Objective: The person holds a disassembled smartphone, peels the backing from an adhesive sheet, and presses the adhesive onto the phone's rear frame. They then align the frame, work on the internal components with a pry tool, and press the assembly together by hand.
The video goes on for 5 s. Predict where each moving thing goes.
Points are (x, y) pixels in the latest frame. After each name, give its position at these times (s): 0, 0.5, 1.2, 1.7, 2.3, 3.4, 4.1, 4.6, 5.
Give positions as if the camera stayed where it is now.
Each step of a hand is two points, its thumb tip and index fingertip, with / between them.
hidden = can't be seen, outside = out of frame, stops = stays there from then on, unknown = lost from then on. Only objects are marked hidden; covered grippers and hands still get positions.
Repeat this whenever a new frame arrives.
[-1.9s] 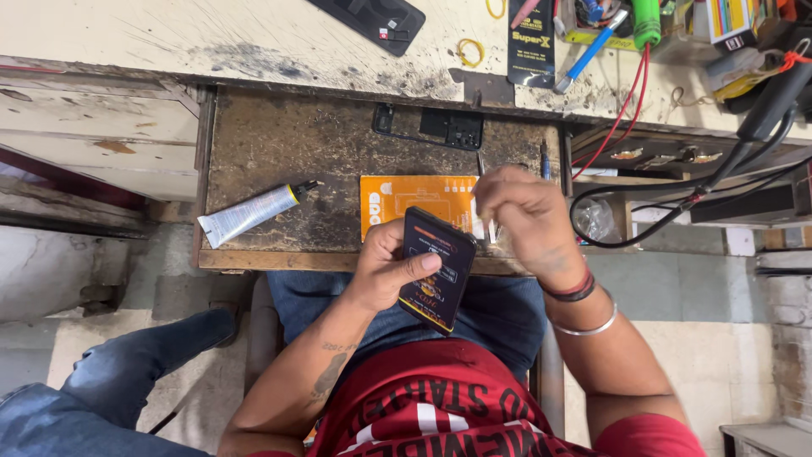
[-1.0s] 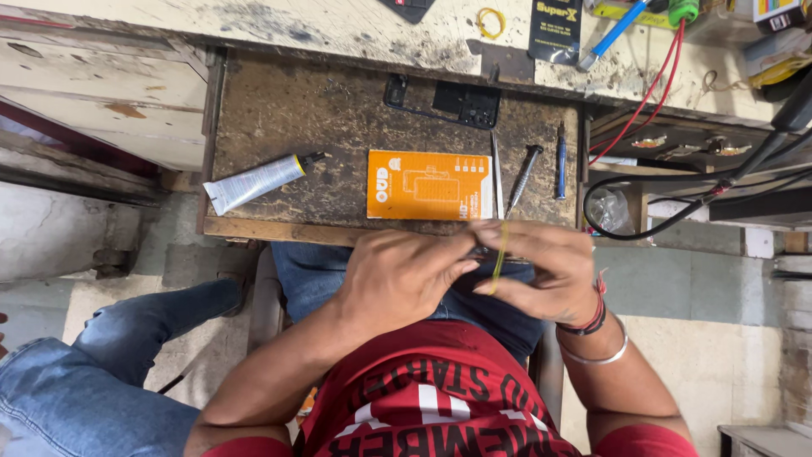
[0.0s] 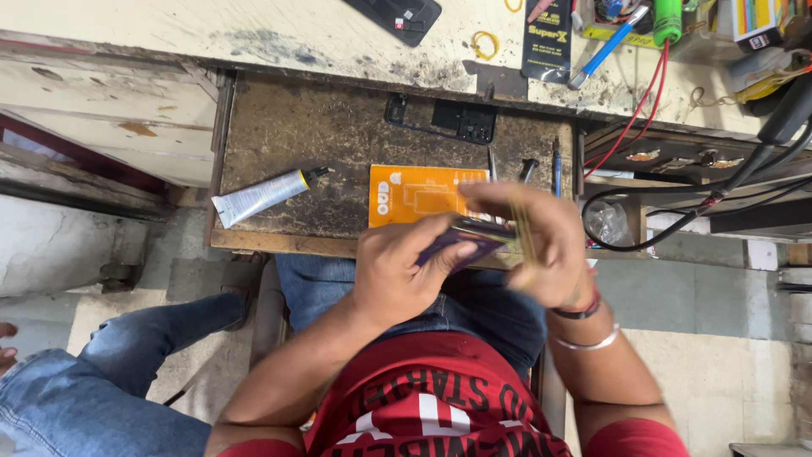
smartphone with black Boltex screen film: (469, 240) (452, 248) (456, 234) (456, 232) (444, 259) (425, 246) (456, 272) (441, 207) (414, 138)
yellow rubber band: (520, 236) (465, 231) (460, 221) (457, 219) (453, 216) (424, 202) (404, 289) (415, 254) (414, 194)
left hand: (472, 249)/(457, 220) (462, 246)/(439, 204) (464, 243)/(440, 183) (460, 243)/(442, 183) (448, 231)/(437, 192) (424, 216)/(407, 179) (390, 238)/(454, 239) (410, 189)/(469, 207) (371, 116)/(454, 120)
right hand: (506, 259)/(480, 171) (499, 224)/(484, 205) (464, 249)/(468, 224) (460, 250)/(459, 227) (489, 245)/(500, 223) (469, 271)/(469, 242) (487, 272)/(484, 250) (498, 193)/(503, 146) (456, 204)/(462, 194)

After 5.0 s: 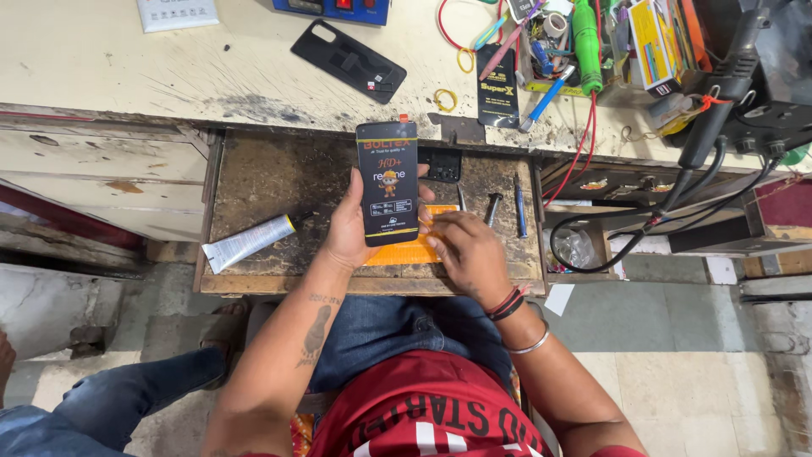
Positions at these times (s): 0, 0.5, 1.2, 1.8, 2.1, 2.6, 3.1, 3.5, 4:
smartphone with black Boltex screen film: (388, 183) (382, 191) (382, 189) (386, 196) (395, 202) (402, 206) (425, 179) (415, 186) (370, 165)
yellow rubber band: (392, 232) (386, 241) (387, 239) (389, 246) (393, 252) (397, 257) (412, 228) (407, 236) (387, 221)
left hand: (349, 166)/(422, 166) (341, 175)/(413, 174) (342, 173)/(414, 173) (345, 179)/(420, 180) (353, 186)/(428, 192) (361, 188)/(437, 198) (389, 157)/(460, 172) (372, 167)/(451, 178) (319, 160)/(410, 154)
right hand: (431, 240)/(436, 230) (427, 245)/(430, 231) (429, 243)/(430, 229) (435, 245)/(438, 232) (437, 244)/(439, 233) (440, 244)/(443, 232) (437, 252)/(442, 241) (435, 254)/(443, 246) (435, 253)/(435, 240)

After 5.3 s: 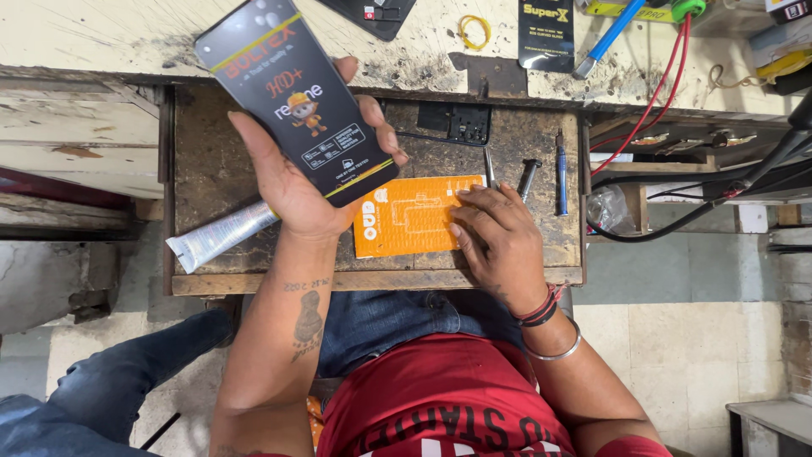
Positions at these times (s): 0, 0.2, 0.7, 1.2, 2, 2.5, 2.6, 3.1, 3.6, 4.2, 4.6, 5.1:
smartphone with black Boltex screen film: (299, 104) (283, 102) (277, 104) (251, 102) (249, 103) (201, 105) (206, 104) (144, 118) (191, 107) (381, 125) stops
yellow rubber band: (359, 178) (349, 174) (346, 172) (330, 167) (326, 165) (291, 160) (296, 160) (242, 155) (280, 157) (392, 199) stops
left hand: (224, 123)/(349, 75) (207, 125)/(328, 68) (202, 129)/(320, 69) (180, 134)/(286, 65) (175, 131)/(279, 63) (136, 137)/(224, 64) (141, 139)/(235, 69) (91, 159)/(146, 77) (121, 140)/(214, 69) (305, 122)/(428, 112) (312, 120)/(432, 111) (313, 121)/(431, 112)

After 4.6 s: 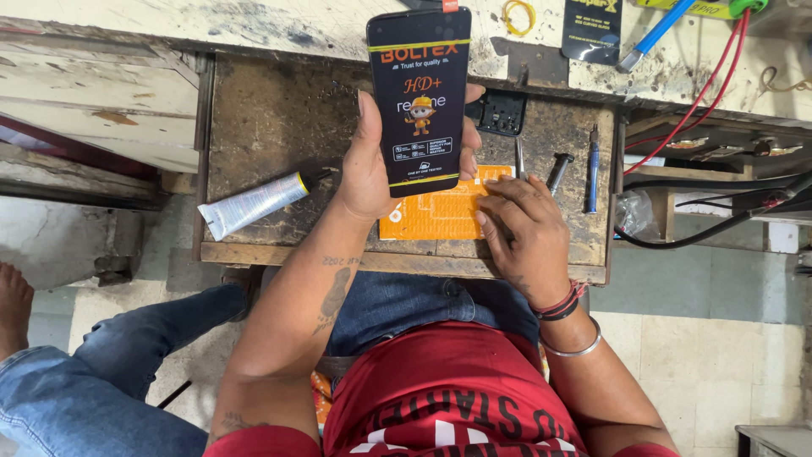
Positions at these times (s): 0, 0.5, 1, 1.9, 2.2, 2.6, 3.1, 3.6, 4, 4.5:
smartphone with black Boltex screen film: (420, 105) (420, 107) (423, 106) (427, 108) (426, 108) (419, 104) (417, 103) (417, 103) (429, 108) (447, 119)
left hand: (351, 96)/(469, 96) (351, 96)/(468, 97) (352, 97)/(470, 98) (360, 93)/(473, 97) (359, 93)/(474, 92) (353, 87)/(468, 89) (347, 88)/(466, 89) (350, 88)/(469, 85) (364, 89)/(477, 92) (388, 96)/(489, 105)

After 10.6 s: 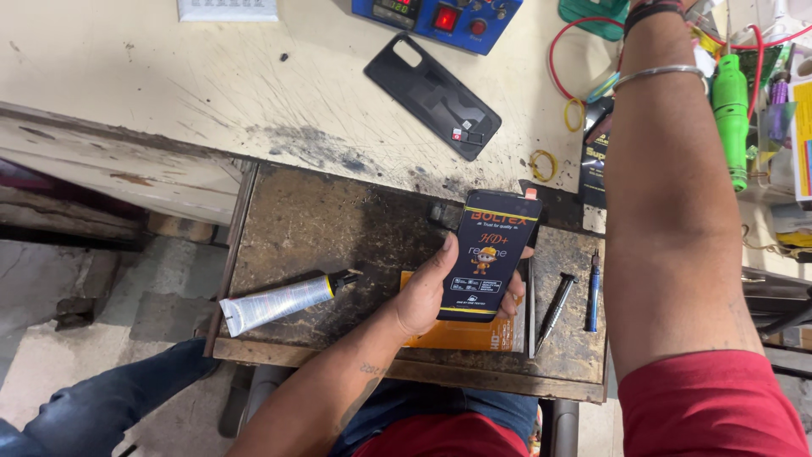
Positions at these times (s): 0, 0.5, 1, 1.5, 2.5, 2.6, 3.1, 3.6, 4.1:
smartphone with black Boltex screen film: (488, 256) (487, 254) (480, 246) (467, 235) (462, 238) (462, 239) (461, 238) (463, 239) (471, 242)
yellow rubber band: (468, 310) (468, 308) (464, 301) (456, 290) (454, 294) (454, 295) stops
left hand: (443, 230)/(522, 250) (443, 227)/(522, 246) (440, 220)/(517, 237) (428, 208)/(506, 219) (417, 215)/(500, 223) (417, 215)/(499, 223) (416, 218)/(499, 223) (415, 216)/(501, 222) (425, 220)/(509, 229)

